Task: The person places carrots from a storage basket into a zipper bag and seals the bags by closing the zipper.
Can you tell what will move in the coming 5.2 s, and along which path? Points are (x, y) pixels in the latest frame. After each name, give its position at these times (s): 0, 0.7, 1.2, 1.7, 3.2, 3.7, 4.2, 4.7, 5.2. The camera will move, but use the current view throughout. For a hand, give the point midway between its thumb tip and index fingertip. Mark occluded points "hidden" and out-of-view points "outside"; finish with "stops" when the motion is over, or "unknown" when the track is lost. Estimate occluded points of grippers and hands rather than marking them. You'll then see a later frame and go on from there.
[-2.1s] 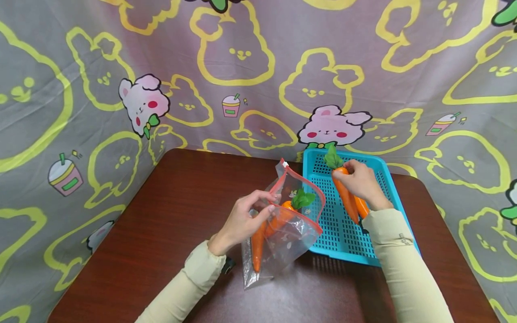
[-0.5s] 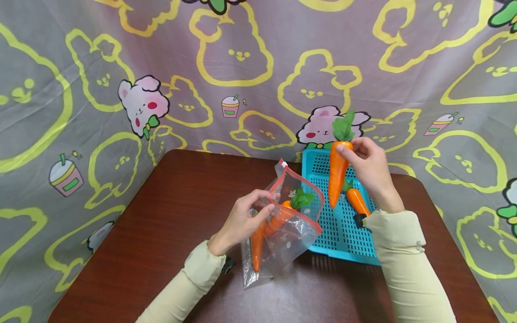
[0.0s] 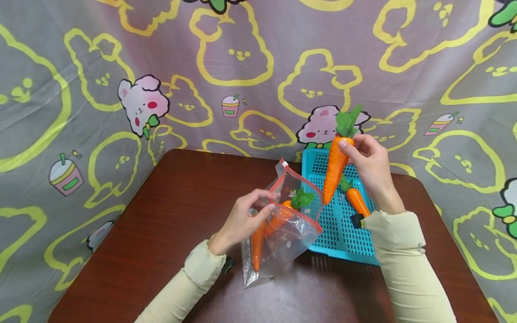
orange carrot with green leaves: (335, 166) (316, 177) (306, 187) (303, 193) (280, 225) stops
right hand: (343, 142) (323, 154) (311, 164) (307, 171) (315, 176) (323, 172) (337, 165) (341, 162) (346, 160)

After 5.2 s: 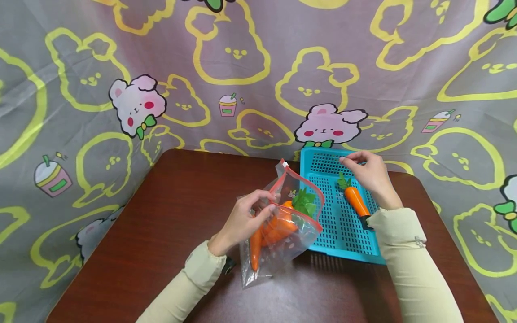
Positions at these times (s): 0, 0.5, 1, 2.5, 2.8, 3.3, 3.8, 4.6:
right hand: (344, 159) (348, 164) (351, 179) (352, 198) (352, 198) (353, 199) (354, 195) (356, 187)

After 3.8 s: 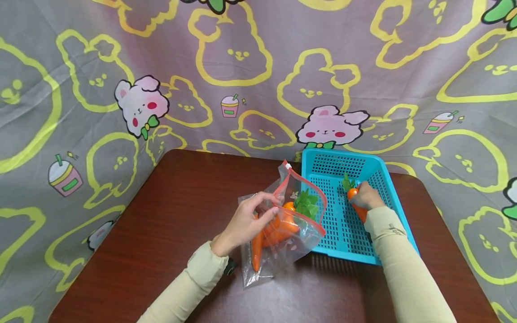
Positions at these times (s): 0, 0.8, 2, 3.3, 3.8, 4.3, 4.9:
orange carrot with green leaves: (359, 205) (360, 202) (356, 191) (348, 171) (345, 167) (338, 165) (324, 167)
right hand: (356, 197) (358, 188) (357, 174) (356, 151) (355, 146) (350, 145) (338, 148)

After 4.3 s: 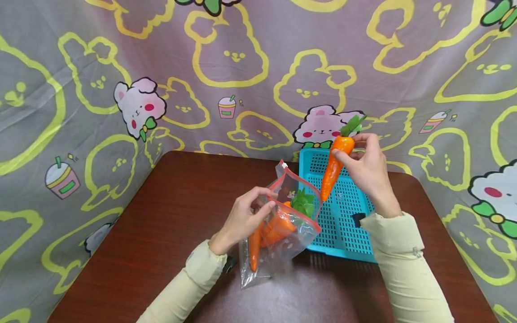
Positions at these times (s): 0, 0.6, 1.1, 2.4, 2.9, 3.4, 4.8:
clear zipper bag with red seal: (280, 228) (280, 228) (279, 229) (280, 228) (278, 226) (275, 225) (270, 243)
orange carrot with green leaves: (334, 165) (321, 167) (307, 178) (290, 194) (271, 220) hidden hidden
left hand: (275, 202) (275, 201) (275, 202) (273, 201) (272, 197) (267, 192) (245, 177)
right hand: (345, 144) (334, 148) (319, 160) (302, 182) (308, 189) (299, 203) (292, 237)

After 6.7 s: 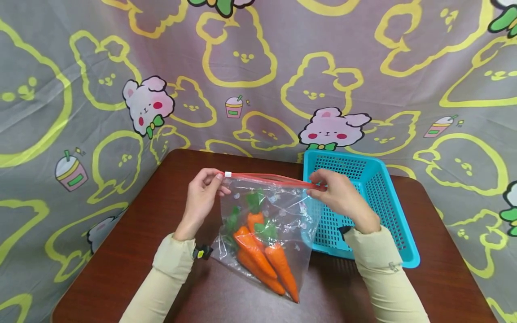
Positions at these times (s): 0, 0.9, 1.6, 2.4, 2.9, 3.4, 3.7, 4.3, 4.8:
right hand: (308, 187) (237, 181) (230, 183) (231, 183) (233, 183) (235, 184) (239, 183) (246, 184) (254, 185)

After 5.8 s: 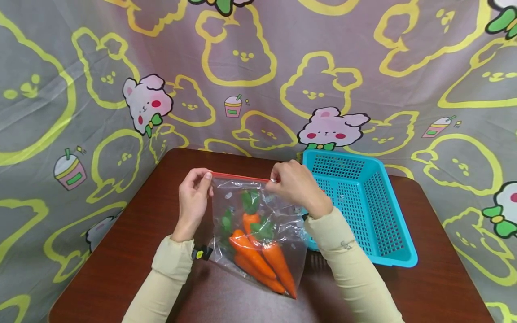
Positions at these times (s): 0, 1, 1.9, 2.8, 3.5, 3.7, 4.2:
clear zipper bag with red seal: (259, 231) (253, 228) (245, 226) (237, 222) (229, 218) (231, 215) (240, 219)
left hand: (210, 173) (202, 171) (191, 170) (179, 168) (165, 168) (181, 182) (196, 212)
right hand: (272, 186) (283, 187) (297, 189) (285, 196) (269, 203) (271, 200) (274, 212)

